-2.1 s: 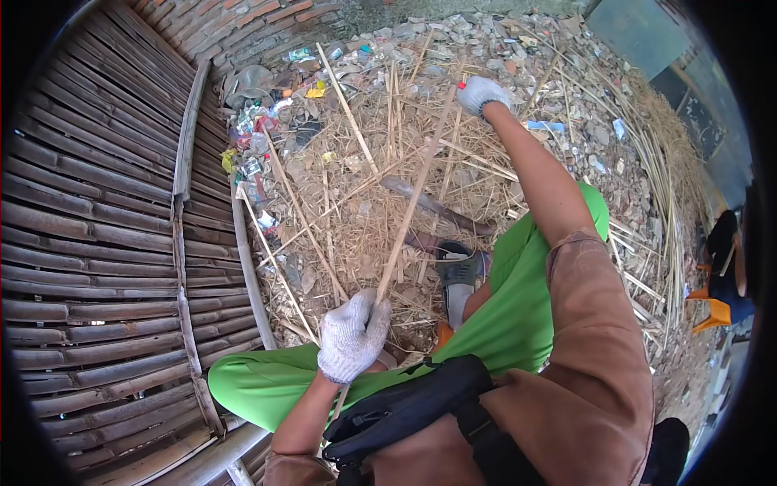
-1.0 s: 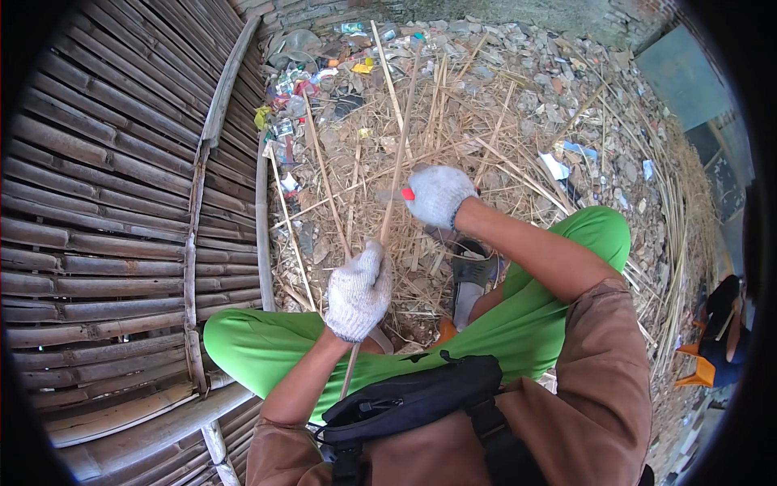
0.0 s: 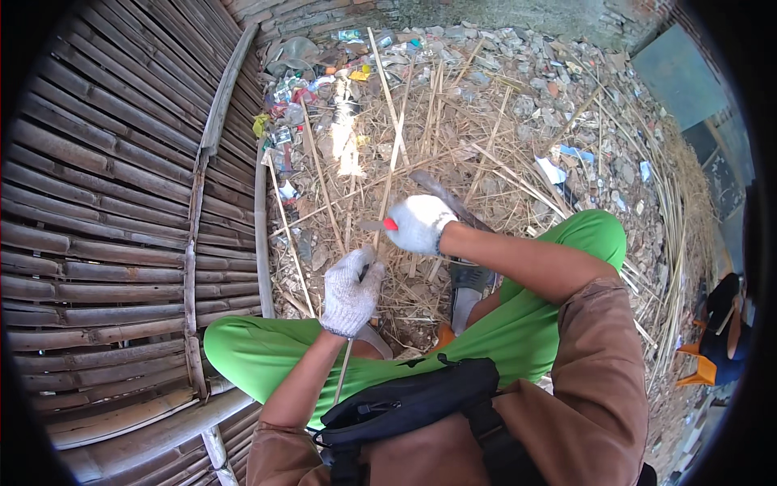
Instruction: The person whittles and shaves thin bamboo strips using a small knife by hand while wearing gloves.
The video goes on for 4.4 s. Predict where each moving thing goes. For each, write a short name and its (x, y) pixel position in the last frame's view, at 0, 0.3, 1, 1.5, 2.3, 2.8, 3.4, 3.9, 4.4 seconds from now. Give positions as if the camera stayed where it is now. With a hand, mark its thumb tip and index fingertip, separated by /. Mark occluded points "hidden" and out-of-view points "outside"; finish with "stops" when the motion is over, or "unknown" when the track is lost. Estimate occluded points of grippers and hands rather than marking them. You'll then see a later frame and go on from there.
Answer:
long thin bamboo strip: (382, 213) (374, 207) (413, 219) (369, 213) (398, 218) (387, 208) (416, 210) (409, 211) (370, 210)
small red-handled knife: (390, 225) (384, 212) (496, 95) (405, 191) (425, 157) (402, 190) (468, 106) (506, 108) (381, 227)
left hand: (380, 267)/(374, 256) (375, 263)/(372, 256) (392, 289)/(394, 268) (373, 249)/(365, 236) (384, 264)/(388, 259) (380, 255)/(386, 259) (382, 288)/(383, 270) (387, 281)/(389, 271) (372, 249)/(369, 244)
right hand: (392, 225)/(405, 224) (391, 211)/(403, 211) (495, 100)/(504, 106) (401, 198)/(413, 198) (421, 169)/(430, 172) (406, 191)/(416, 190) (464, 111)/(471, 114) (504, 111)/(513, 118) (383, 232)/(393, 229)

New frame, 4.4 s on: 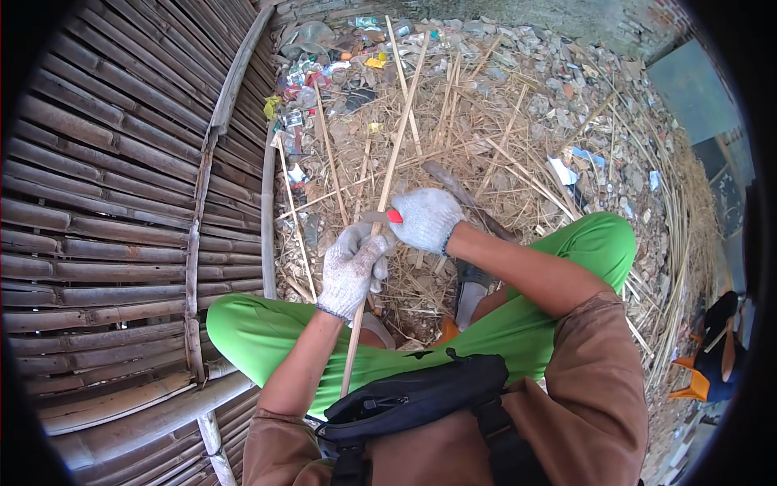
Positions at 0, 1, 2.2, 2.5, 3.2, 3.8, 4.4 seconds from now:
long thin bamboo strip: (384, 198) (406, 195) (384, 203) (380, 206) (422, 204) (394, 208) (395, 205)
small red-handled knife: (393, 216) (435, 133) (404, 174) (404, 188) (488, 96) (414, 165) (422, 158)
left hand: (385, 237)/(381, 233) (393, 262)/(393, 256) (381, 236)/(390, 233) (375, 237)/(385, 238) (394, 270)/(401, 274) (382, 258)/(389, 261) (381, 263)/(388, 264)
right hand: (395, 221)/(404, 219) (440, 134)/(450, 138) (388, 170)/(402, 191) (398, 191)/(411, 191) (480, 104)/(489, 112) (415, 169)/(425, 172) (420, 166)/(428, 168)

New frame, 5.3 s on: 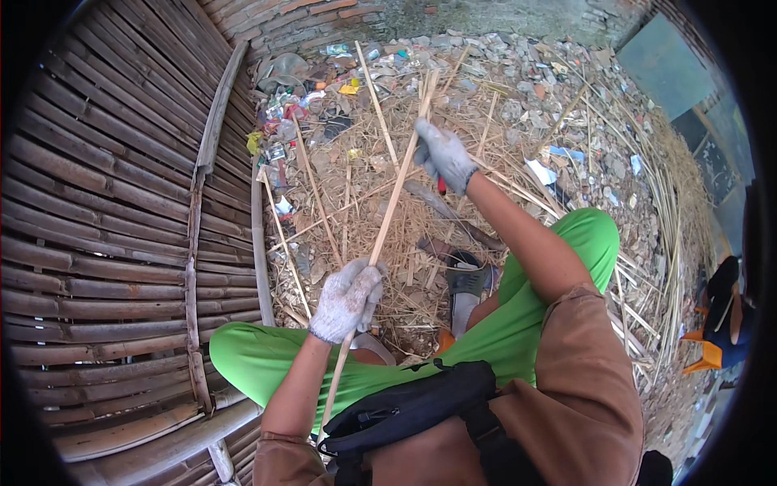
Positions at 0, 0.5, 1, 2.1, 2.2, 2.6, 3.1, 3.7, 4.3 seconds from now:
long thin bamboo strip: (387, 222) (436, 236) (428, 247) (388, 249) (390, 249) (387, 252) (382, 242) (387, 256) (391, 254)
small red-handled knife: (439, 170) (479, 163) (469, 174) (416, 246) (405, 263) (399, 267) (396, 241) (402, 255) (401, 255)
left hand: (376, 271)/(383, 273) outside/(490, 456) outside/(449, 484) (380, 292)/(390, 293) (380, 294)/(392, 296) (380, 293)/(390, 297) (375, 283)/(387, 289) (374, 303)/(390, 301) (387, 303)/(395, 300)
right hand: (419, 123)/(417, 148) (456, 125)/(453, 147) (454, 136)/(448, 155) (408, 250)/(423, 247) (400, 270)/(413, 266) (397, 269)/(408, 269) (408, 232)/(417, 232) (400, 259)/(412, 258) (407, 256)/(415, 254)

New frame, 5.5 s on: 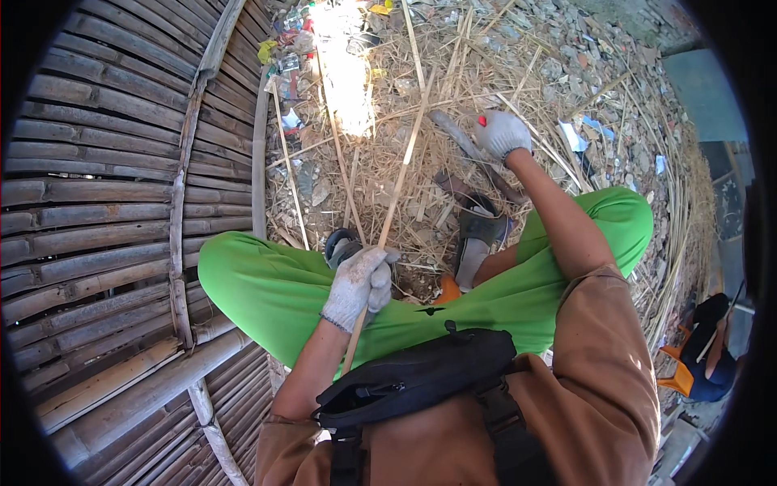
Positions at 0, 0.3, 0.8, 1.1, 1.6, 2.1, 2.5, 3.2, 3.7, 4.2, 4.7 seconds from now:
small red-handled knife: (482, 120) (412, 193) (409, 195) (486, 133) (405, 192) (469, 141) (405, 194) (471, 143) (399, 197) (395, 189) (402, 188)
left hand: (379, 251)/(397, 256) (387, 241)/(401, 245) (391, 243)/(401, 248) (380, 245)/(392, 250) (374, 238)/(395, 242) (369, 249)/(388, 254) (377, 243)/(391, 249) (373, 253)/(385, 257) (376, 242)/(387, 240) (377, 247)/(387, 246) (369, 244)/(387, 247)
right hand: (471, 124)/(484, 136) (409, 196)/(422, 199) (412, 200)/(420, 199) (478, 136)/(486, 143) (402, 198)/(413, 198) (458, 145)/(466, 151) (405, 195)/(417, 197) (457, 149)/(466, 154) (395, 202)/(407, 204) (410, 181)/(420, 182) (401, 190)/(412, 192)

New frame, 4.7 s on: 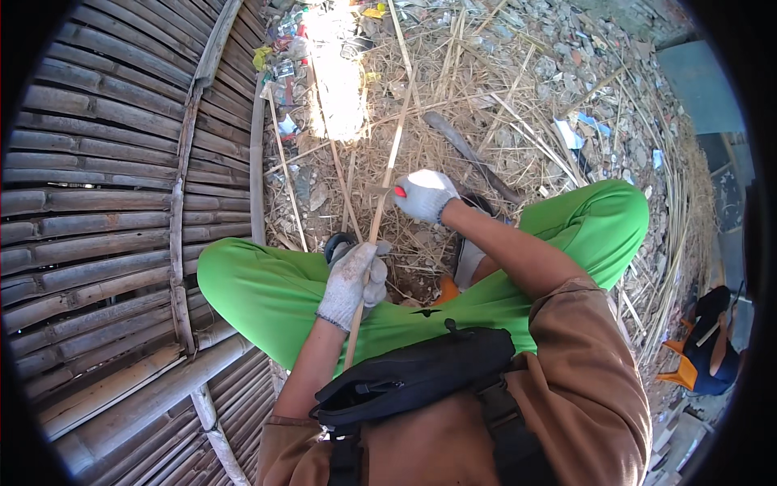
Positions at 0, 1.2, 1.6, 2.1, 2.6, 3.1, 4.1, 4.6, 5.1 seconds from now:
long thin bamboo strip: (379, 210) (377, 215) (377, 218) (381, 219) (379, 222) (376, 223) (381, 219) (371, 204) (335, 190)
small red-handled knife: (399, 191) (391, 208) (389, 212) (402, 193) (396, 204) (416, 169) (504, 124) (394, 174) (380, 176)
left hand: (367, 247)/(385, 250) (362, 246)/(380, 254) (363, 249)/(380, 257) (368, 252)/(384, 263) (372, 252)/(384, 263) (370, 255)/(381, 264) (362, 286)/(370, 294) (347, 252)/(364, 238) (304, 237)/(287, 208)
right hand: (398, 192)/(409, 194) (390, 211)/(401, 212) (391, 216)/(402, 216) (404, 198)/(415, 199) (394, 209)/(405, 210) (416, 175)/(427, 178) (495, 123)/(507, 136) (384, 182)/(396, 189) (370, 181)/(384, 190)

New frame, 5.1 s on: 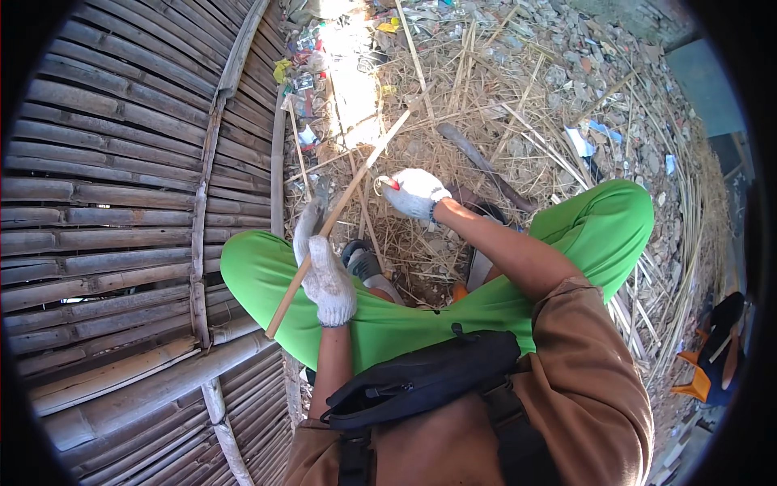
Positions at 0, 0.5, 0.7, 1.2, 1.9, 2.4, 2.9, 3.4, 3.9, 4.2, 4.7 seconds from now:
long thin bamboo strip: (347, 194) (364, 220) (371, 221) (366, 228) (349, 224) (357, 223) (356, 228) (364, 235) (356, 243) (360, 244) (347, 232)
small red-handled knife: (393, 185) (390, 197) (395, 201) (464, 144) (391, 184) (391, 194) (437, 156) (396, 199) (424, 165) (392, 207) (389, 203)
left hand: (318, 237)/(303, 211) (363, 283)/(367, 251) (396, 288)/(390, 258) (386, 305)/(380, 280) (318, 277)/(323, 252) (365, 287)/(355, 259) (363, 306)/(354, 280) (390, 316)/(381, 285) (376, 330)/(370, 301) (387, 327)/(383, 298) (336, 295)/(335, 274)
right hand: (384, 188)/(397, 198) (380, 202)/(394, 210) (389, 207)/(402, 209) (458, 146)/(469, 153) (389, 185)/(402, 191) (384, 199)/(398, 206) (432, 156)/(444, 166) (390, 205)/(405, 210) (416, 169)/(430, 178) (387, 216)/(405, 216) (382, 209)/(397, 212)

